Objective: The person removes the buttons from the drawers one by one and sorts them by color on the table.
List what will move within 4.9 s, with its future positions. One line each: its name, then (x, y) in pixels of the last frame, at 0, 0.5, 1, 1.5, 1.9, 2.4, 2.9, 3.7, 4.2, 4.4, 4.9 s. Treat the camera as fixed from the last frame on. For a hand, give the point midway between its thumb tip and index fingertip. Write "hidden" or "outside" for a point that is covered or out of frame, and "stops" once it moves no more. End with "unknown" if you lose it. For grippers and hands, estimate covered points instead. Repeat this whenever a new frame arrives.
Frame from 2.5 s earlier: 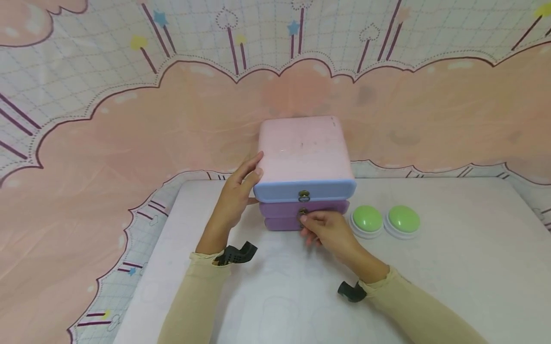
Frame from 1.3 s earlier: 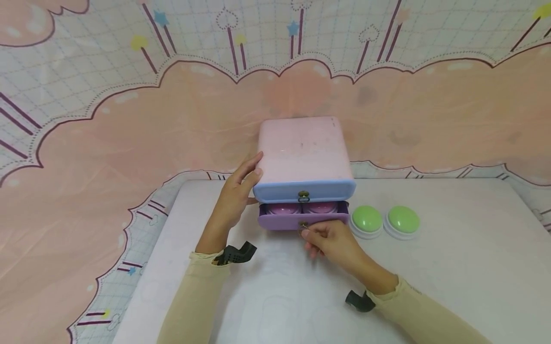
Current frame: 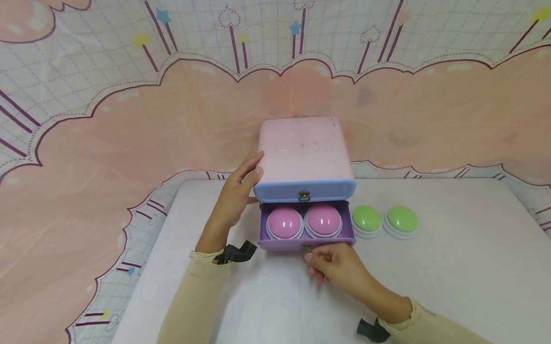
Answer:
pink button with white base: (323, 222) (323, 222) (323, 222) (323, 222) (323, 222) (323, 222) (322, 227) (324, 225) (332, 222) (336, 221) (355, 219)
right hand: (300, 262) (301, 270) (301, 276) (311, 272) (322, 240) (315, 224) (310, 228) (311, 228) (320, 221) (323, 219) (340, 218)

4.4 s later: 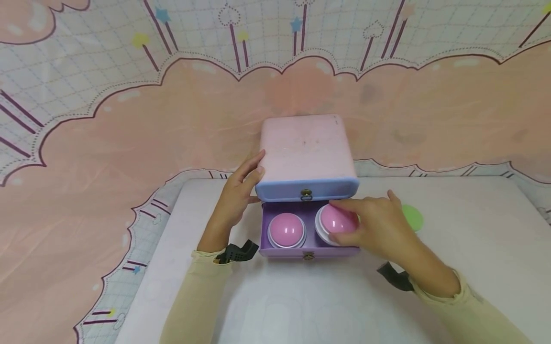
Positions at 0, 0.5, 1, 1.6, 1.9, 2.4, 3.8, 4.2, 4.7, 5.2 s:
pink button with white base: (337, 223) (355, 221) (380, 219) (396, 227) (394, 233) (389, 245) (381, 253) stops
right hand: (325, 219) (343, 218) (368, 217) (383, 224) (382, 232) (377, 243) (367, 251) (367, 253) (371, 238) (348, 221)

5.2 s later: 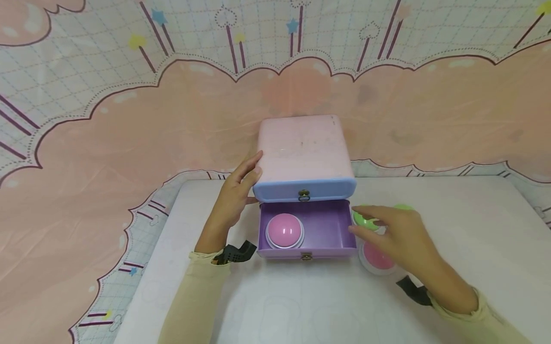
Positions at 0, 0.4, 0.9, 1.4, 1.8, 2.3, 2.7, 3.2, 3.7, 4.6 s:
pink button with white base: (284, 231) (284, 231) (284, 231) (283, 231) (283, 231) (284, 229) (286, 228) (298, 227) (309, 226) (324, 223)
right hand: (346, 221) (310, 225) (281, 228) (269, 230) (271, 232) (273, 229) (274, 227) (285, 225) (296, 223) (311, 223)

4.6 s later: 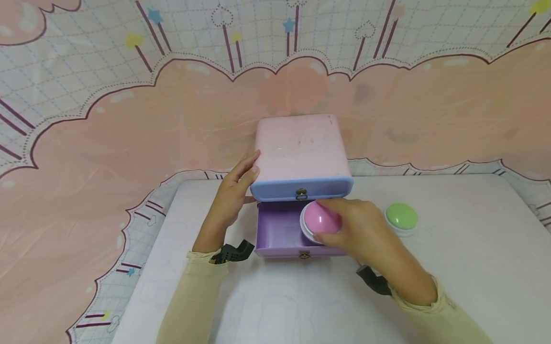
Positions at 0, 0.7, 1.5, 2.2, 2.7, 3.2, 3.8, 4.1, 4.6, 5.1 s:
pink button with white base: (321, 222) (341, 221) (374, 220) (399, 224) (413, 234) (419, 246) (420, 251) stops
right hand: (309, 222) (331, 219) (364, 216) (386, 221) (402, 231) (410, 243) (409, 249) stops

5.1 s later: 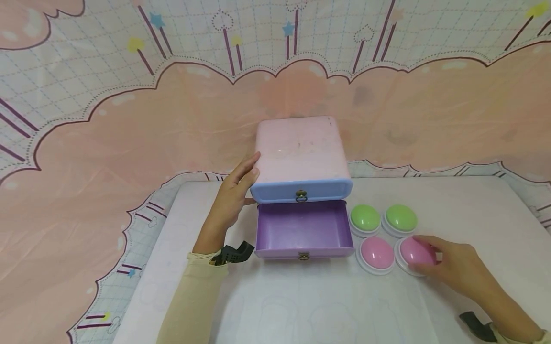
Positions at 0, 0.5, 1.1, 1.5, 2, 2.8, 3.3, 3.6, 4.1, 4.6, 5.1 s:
purple drawer with metal ring pull: (304, 230) (304, 230) (304, 230) (304, 230) (304, 230) (304, 230) (303, 230) (303, 230) (303, 228) (302, 223) (301, 219)
right hand: (406, 253) (406, 253) (406, 248) (399, 239) (376, 237) (348, 244) (342, 253) (342, 251) (342, 244) (337, 233) (336, 226)

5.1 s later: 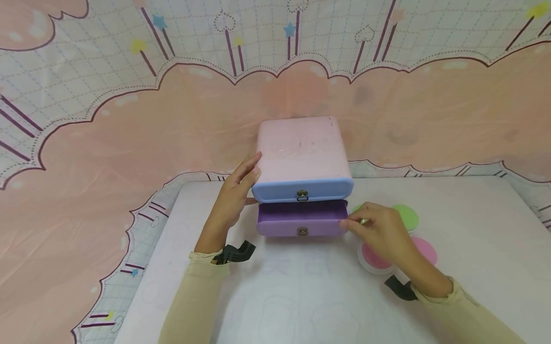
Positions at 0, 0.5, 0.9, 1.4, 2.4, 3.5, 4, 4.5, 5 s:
right hand: (337, 226) (336, 218) (314, 236) (298, 243) (294, 235) (293, 220) (295, 225) (303, 229) (296, 233)

